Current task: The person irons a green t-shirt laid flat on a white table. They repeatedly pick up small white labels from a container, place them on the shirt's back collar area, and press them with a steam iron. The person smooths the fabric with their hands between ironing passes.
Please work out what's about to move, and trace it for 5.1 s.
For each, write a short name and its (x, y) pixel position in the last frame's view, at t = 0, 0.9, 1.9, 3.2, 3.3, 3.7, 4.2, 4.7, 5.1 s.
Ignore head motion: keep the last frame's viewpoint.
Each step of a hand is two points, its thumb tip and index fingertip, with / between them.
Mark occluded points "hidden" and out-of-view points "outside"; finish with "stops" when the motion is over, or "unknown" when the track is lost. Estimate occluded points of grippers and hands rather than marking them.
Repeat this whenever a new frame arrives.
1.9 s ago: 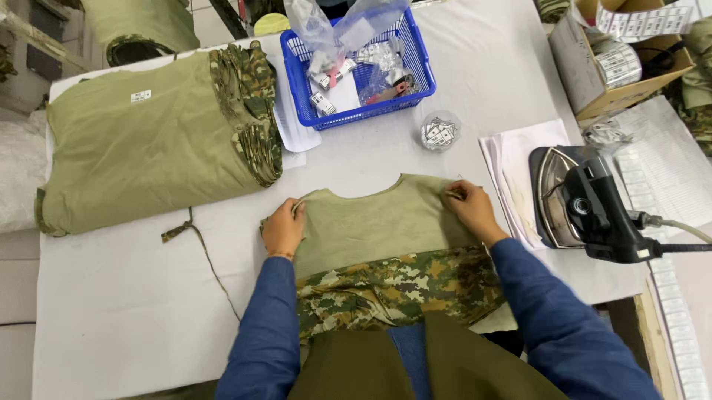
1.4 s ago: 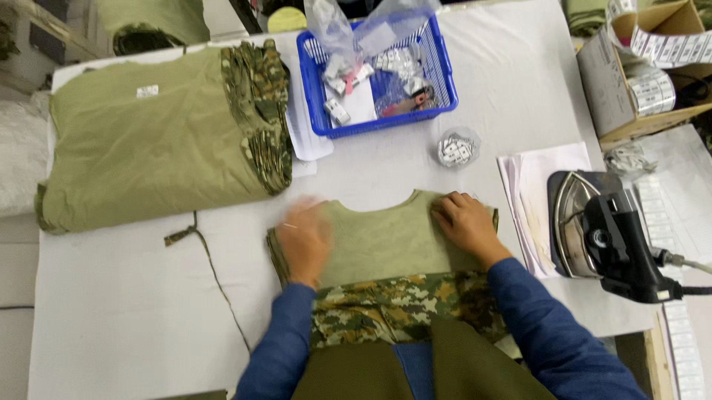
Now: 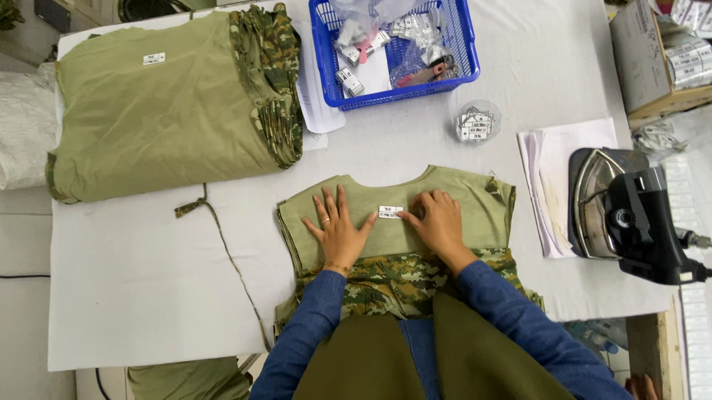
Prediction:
black steam iron: (623, 217) (623, 217) (450, 203) (626, 216) stops
green shirt panel: (395, 284) (395, 284) (395, 284) (404, 283) (405, 275) (396, 221) stops
left hand: (375, 214)/(340, 186) (338, 205)/(314, 182) (292, 207)/(287, 193) (337, 277)/(349, 264) (319, 258)/(330, 252) (301, 197)/(300, 195) (392, 241)/(389, 212) (341, 213)/(320, 190) (342, 214)/(321, 190)
right hand: (402, 216)/(416, 207) (575, 200)/(587, 173) (413, 204)/(416, 178) (486, 276)/(471, 261) (495, 255)/(480, 244) (481, 188)/(482, 177) (460, 167)/(468, 159) (483, 130)/(483, 121) (456, 218)/(455, 208)

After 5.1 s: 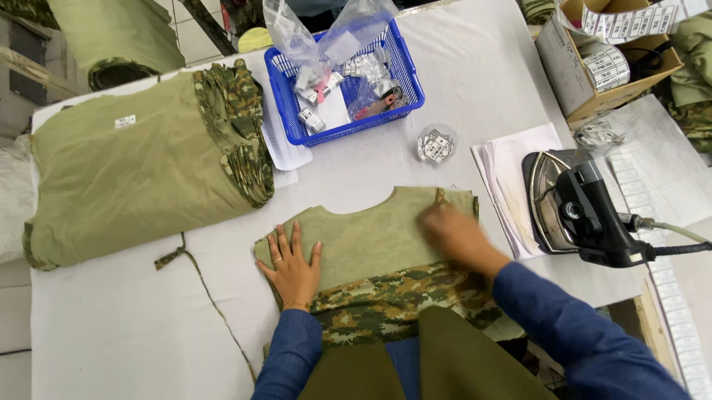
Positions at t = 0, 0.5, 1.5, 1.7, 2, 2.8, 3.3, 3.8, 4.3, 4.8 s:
black steam iron: (584, 209) (584, 209) (584, 209) (584, 209) (584, 209) (560, 205) (346, 245) (561, 206) (571, 210) (571, 210)
left hand: (318, 244)/(296, 224) (319, 246)/(296, 227) (330, 247)/(303, 228) (348, 242)/(314, 221) (351, 244)/(314, 219) (289, 244)/(273, 227) (269, 253)/(255, 236) (266, 251)/(259, 234) (400, 318)/(383, 300) (384, 308)/(379, 292)
right hand: (428, 233)/(425, 224) (438, 147)/(439, 142) (379, 238)/(391, 224) (374, 236)/(387, 224) (374, 236)/(387, 225) (552, 173)/(572, 165) (314, 262)/(310, 233) (549, 174)/(571, 169) (402, 292)/(405, 298) (399, 305)/(410, 303)

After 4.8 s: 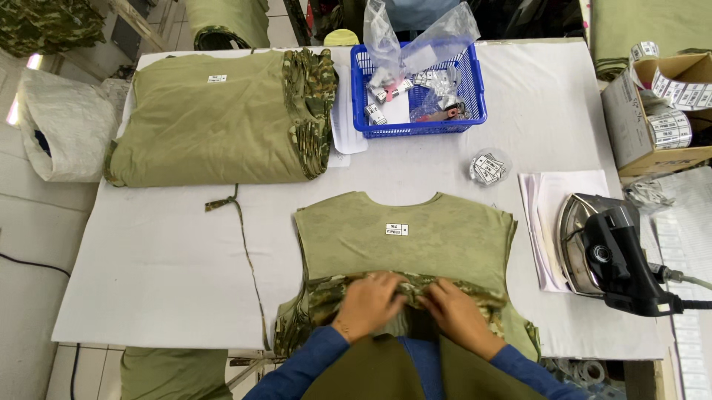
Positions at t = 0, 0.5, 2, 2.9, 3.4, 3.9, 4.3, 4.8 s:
green shirt panel: (406, 294) (403, 294) (402, 304) (403, 234) (409, 232) stops
small white label: hidden hidden hidden hidden hidden hidden (433, 209) (402, 229)
left hand: (407, 296)/(405, 281) (356, 295)/(366, 294) (313, 296)/(313, 297) (331, 201)/(320, 189) (409, 257)/(405, 238) (445, 297)/(445, 292) (369, 223)/(358, 199) (387, 232)/(357, 203)
right hand: (420, 300)/(430, 302) (462, 298)/(458, 290) (479, 320)/(478, 314) (471, 207)/(485, 191) (489, 173)/(490, 169) (498, 164)/(497, 152) (441, 210)/(443, 200) (411, 234)/(428, 229)

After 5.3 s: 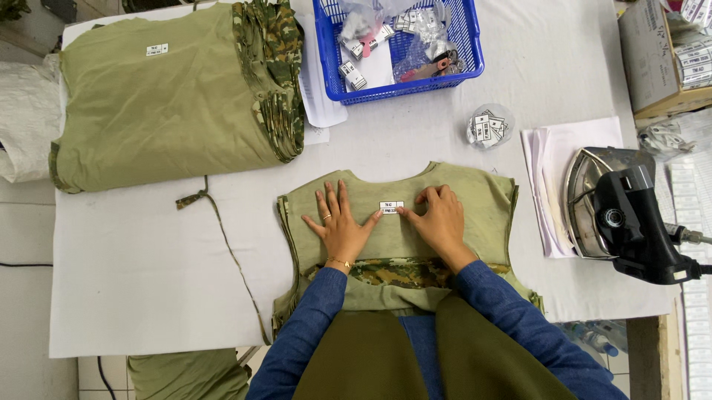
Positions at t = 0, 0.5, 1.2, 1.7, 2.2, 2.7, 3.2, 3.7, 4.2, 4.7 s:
black steam iron: (621, 213) (621, 213) (403, 209) (570, 205) (614, 215) stops
green shirt panel: hidden hidden hidden (399, 285) (403, 280) (398, 261) (391, 245) (396, 248) stops
left hand: (379, 214)/(341, 182) (351, 205)/(324, 185) (294, 208)/(284, 194) (379, 278)/(387, 281) (396, 278)/(393, 275) (324, 243)/(324, 229) (305, 188)/(303, 183) (396, 253)/(394, 224) (359, 214)/(347, 189) (373, 219)/(352, 194)
right hand: (401, 212)/(421, 204) (569, 200)/(591, 164) (362, 224)/(372, 198) (535, 174)/(556, 173) (425, 280)/(431, 265) (483, 235)/(487, 226) (490, 189)/(492, 174) (431, 261)/(420, 233) (479, 127)/(484, 120) (399, 221)/(420, 216)

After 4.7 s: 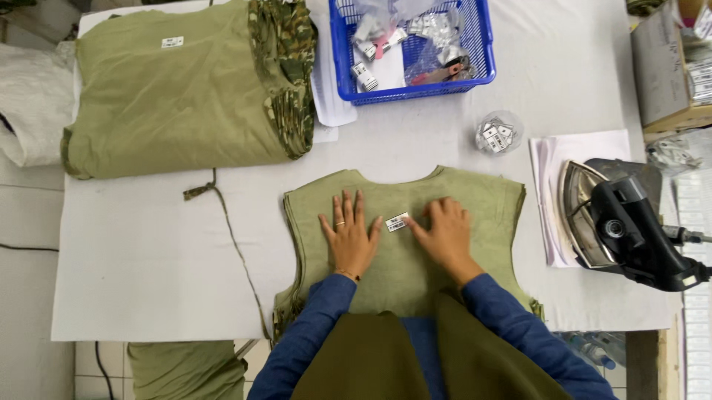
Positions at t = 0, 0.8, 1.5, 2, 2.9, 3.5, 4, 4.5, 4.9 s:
black steam iron: (617, 226) (617, 226) (617, 226) (608, 224) (550, 213) (628, 227) (629, 219) stops
small white label: (397, 222) (401, 211) stops
camouflage fabric strip: (234, 239) (234, 239) (234, 239) (234, 239) (234, 239) (234, 239) (229, 248) (226, 254) (226, 254)
left hand: (381, 219)/(360, 193) (388, 214)/(354, 183) (387, 212)/(358, 187) (315, 203)/(301, 186) (297, 207)/(295, 191) (261, 268)/(236, 257) (240, 304)/(237, 307) (245, 322)/(224, 324) (366, 294)/(347, 265)
right hand: (406, 222)/(428, 218) (415, 216)/(438, 210) (417, 215)/(439, 211) (603, 186)/(621, 182) (516, 189)/(533, 177) (590, 202)/(631, 187) (483, 292)/(498, 271) (507, 332)/(526, 306) (516, 338)/(540, 312)

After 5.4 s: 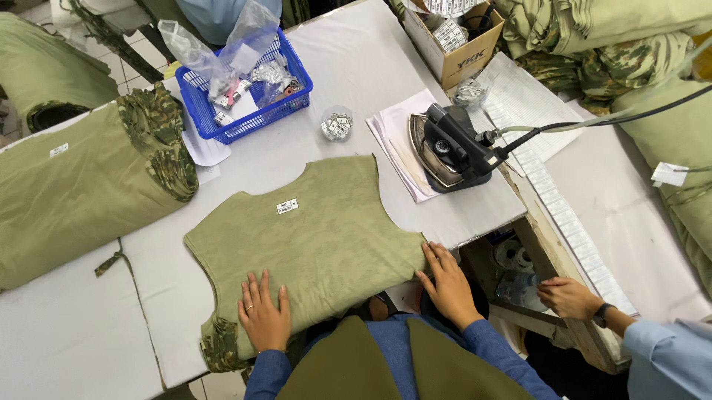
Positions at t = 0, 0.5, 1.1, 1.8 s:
left hand: (283, 290)/(264, 271) (283, 290)/(264, 272) (226, 345)/(217, 362) (263, 359)/(245, 353)
right hand: (417, 273)/(424, 244) (417, 274)/(423, 245) (429, 253)/(423, 249) (401, 288)/(406, 264)

